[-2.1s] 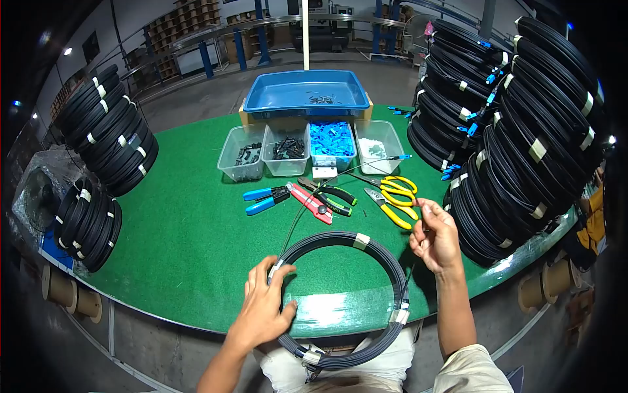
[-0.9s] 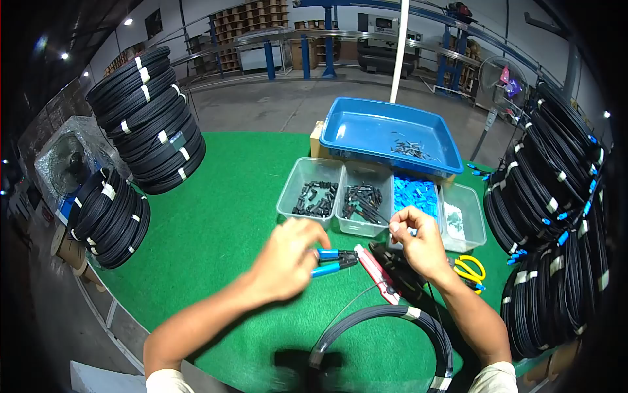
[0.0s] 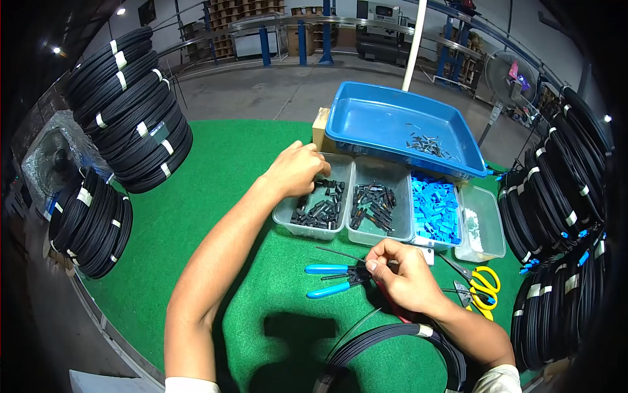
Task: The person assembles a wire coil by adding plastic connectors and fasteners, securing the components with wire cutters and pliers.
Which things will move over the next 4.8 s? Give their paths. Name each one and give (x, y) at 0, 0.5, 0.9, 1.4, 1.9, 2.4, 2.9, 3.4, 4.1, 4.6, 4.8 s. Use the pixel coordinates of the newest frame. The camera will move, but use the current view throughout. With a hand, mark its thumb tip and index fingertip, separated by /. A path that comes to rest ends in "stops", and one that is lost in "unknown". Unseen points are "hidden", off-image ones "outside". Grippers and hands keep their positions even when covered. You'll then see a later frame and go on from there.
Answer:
black cable coil with tape bands: (392, 371) (394, 374) outside outside outside outside outside outside outside outside outside
small black connector boot: hidden hidden (348, 185) (413, 256) (439, 273) (439, 275) (435, 283) hidden hidden (375, 327) (368, 337)
left hand: (309, 180)/(324, 176) (319, 185)/(322, 179) (344, 190)/(345, 177) (408, 265)/(407, 249) (432, 283)/(432, 267) (434, 283)/(434, 270) (429, 290)/(431, 279) (439, 302)/(443, 292) (427, 266)/(434, 259) (320, 270)/(334, 274) (316, 293)/(329, 280)
right hand: (371, 263)/(372, 266) (367, 273)/(368, 273) (398, 283)/(400, 280) (482, 280)/(480, 280) (488, 289)/(488, 288) (489, 294)/(491, 292) (491, 297)/(491, 293) (479, 304)/(479, 299) (456, 304)/(463, 298) (397, 283)/(398, 269) (345, 301)/(334, 271)

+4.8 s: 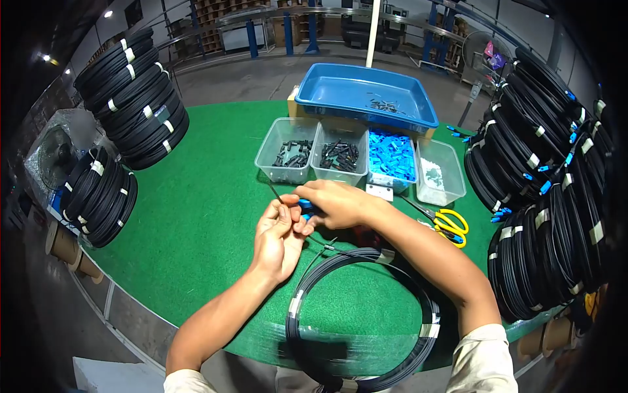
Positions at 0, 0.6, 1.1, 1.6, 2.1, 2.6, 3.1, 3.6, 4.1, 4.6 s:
black cable coil with tape bands: (362, 319) (364, 322) (372, 322) stops
blue-handled wire stripper: (307, 209) (390, 167) (460, 181) (467, 176) (465, 178) (464, 178) (456, 184) (455, 184) (462, 181) (470, 183)
left hand: (281, 202)/(292, 195) (324, 200)/(321, 197) (347, 186)/(358, 190) (382, 218)/(382, 220) (385, 225)/(386, 218) (380, 229)/(382, 218) (384, 234)/(381, 227) (386, 232)/(378, 234) (390, 227)/(386, 220) (391, 234)/(395, 225)
right hand: (312, 225)/(301, 198) (402, 152)/(383, 147) (456, 165)/(434, 163) (463, 161)/(448, 163) (458, 164)/(441, 168) (459, 168)/(437, 166) (453, 172)/(437, 176) (452, 172)/(439, 174) (460, 178)/(440, 160) (469, 188)/(449, 155)

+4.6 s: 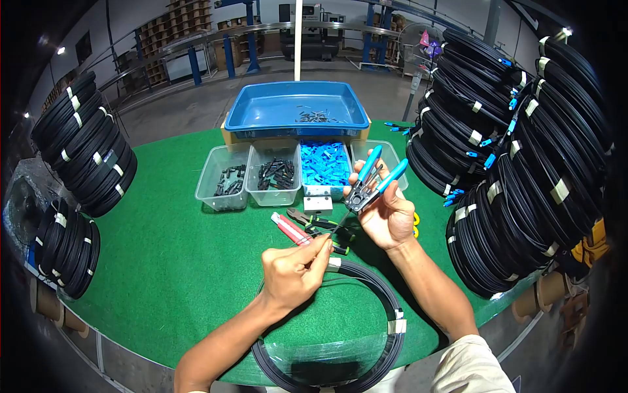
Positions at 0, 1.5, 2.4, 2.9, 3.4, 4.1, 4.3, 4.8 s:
blue-handled wire stripper: (372, 182) (376, 198) (379, 212) (383, 217) (378, 216) (375, 215) (367, 210) (380, 161)
left hand: (324, 244)/(327, 234) (331, 253)/(332, 240) (339, 263)/(341, 248) (341, 270)/(346, 257) (342, 268)/(345, 258) (344, 267)/(343, 260) (338, 264)/(336, 256) (328, 259)/(329, 252)
right hand: (398, 182)/(374, 153) (399, 200)/(384, 151) (405, 167)/(394, 175) (391, 172)/(387, 186) (371, 178)/(384, 191) (373, 176)/(383, 190) (373, 175)/(367, 173) (387, 130)/(386, 135)

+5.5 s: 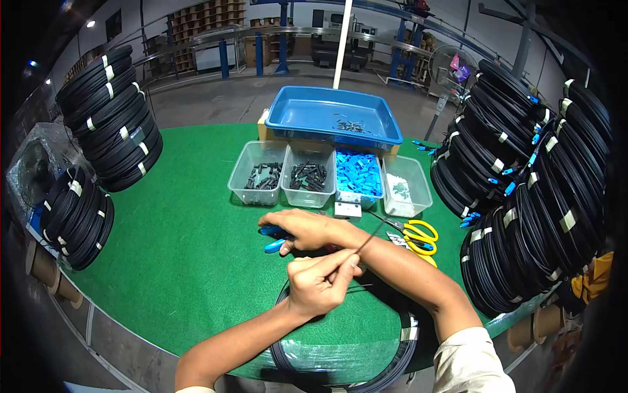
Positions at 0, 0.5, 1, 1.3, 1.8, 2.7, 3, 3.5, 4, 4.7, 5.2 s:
black cable coil with tape bands: (343, 332) (353, 331) (357, 329) (357, 329) (359, 329) (354, 328) (353, 327) (354, 328) (358, 327) (357, 326) (352, 327)
left hand: (352, 258)/(354, 251) (351, 248)/(351, 241) (356, 258)/(360, 250) (356, 261)/(360, 253) (362, 267)/(369, 260) (368, 267)/(374, 260) (368, 262)/(373, 256) (361, 258)/(363, 252) (362, 261)/(367, 251) (361, 277)/(367, 269) (341, 242)/(345, 238)
right hand: (284, 251)/(265, 224) (397, 222)/(389, 206) (398, 235)/(392, 233) (398, 237)/(393, 235) (399, 245)/(398, 239) (399, 231)/(396, 227) (394, 229)/(391, 224) (395, 228)/(389, 225) (397, 235)/(392, 232) (430, 210)/(426, 209) (400, 204)/(394, 199)

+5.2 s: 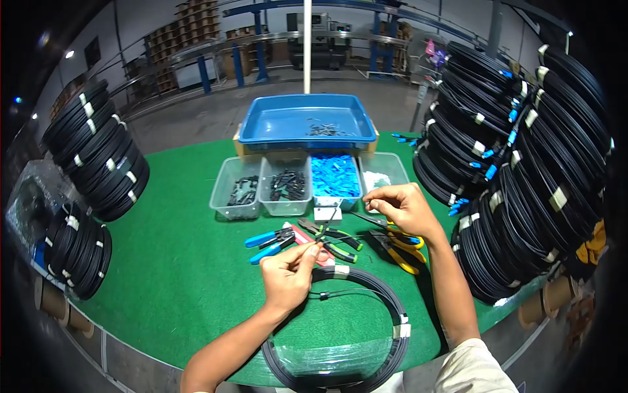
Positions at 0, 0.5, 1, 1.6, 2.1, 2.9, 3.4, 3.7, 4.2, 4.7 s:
left hand: (314, 248)/(319, 245) (300, 238)/(307, 233) (289, 227)/(301, 227) (310, 246)/(326, 255) (310, 245)/(326, 255) (308, 244)/(324, 254) (308, 243)/(324, 251) (310, 245)/(325, 252) (313, 247)/(328, 253) unknown
right hand: (373, 203)/(367, 199) (303, 173)/(298, 169) (309, 143)/(307, 123) (320, 218)/(325, 183) (322, 217)/(322, 188) (325, 214)/(330, 194) (335, 205)/(338, 199) (336, 211)/(337, 208) stops

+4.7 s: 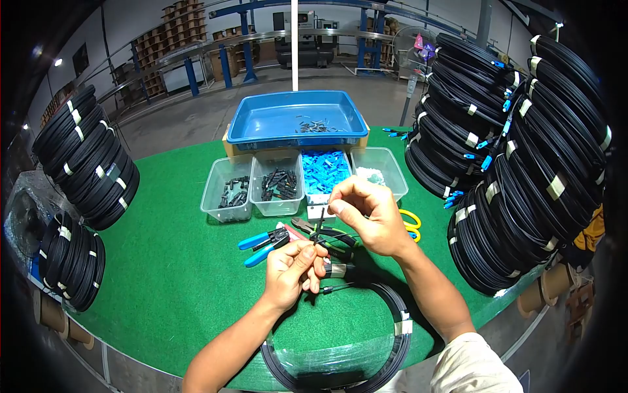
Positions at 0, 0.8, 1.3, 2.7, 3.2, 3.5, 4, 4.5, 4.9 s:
right hand: (332, 206)/(334, 206) (328, 212)/(330, 212) (337, 215)/(339, 215) (343, 211)/(340, 212) (347, 211)/(343, 214) (341, 214)/(338, 215) (341, 208)/(339, 208) (359, 175)/(356, 178) (328, 114)/(332, 118)

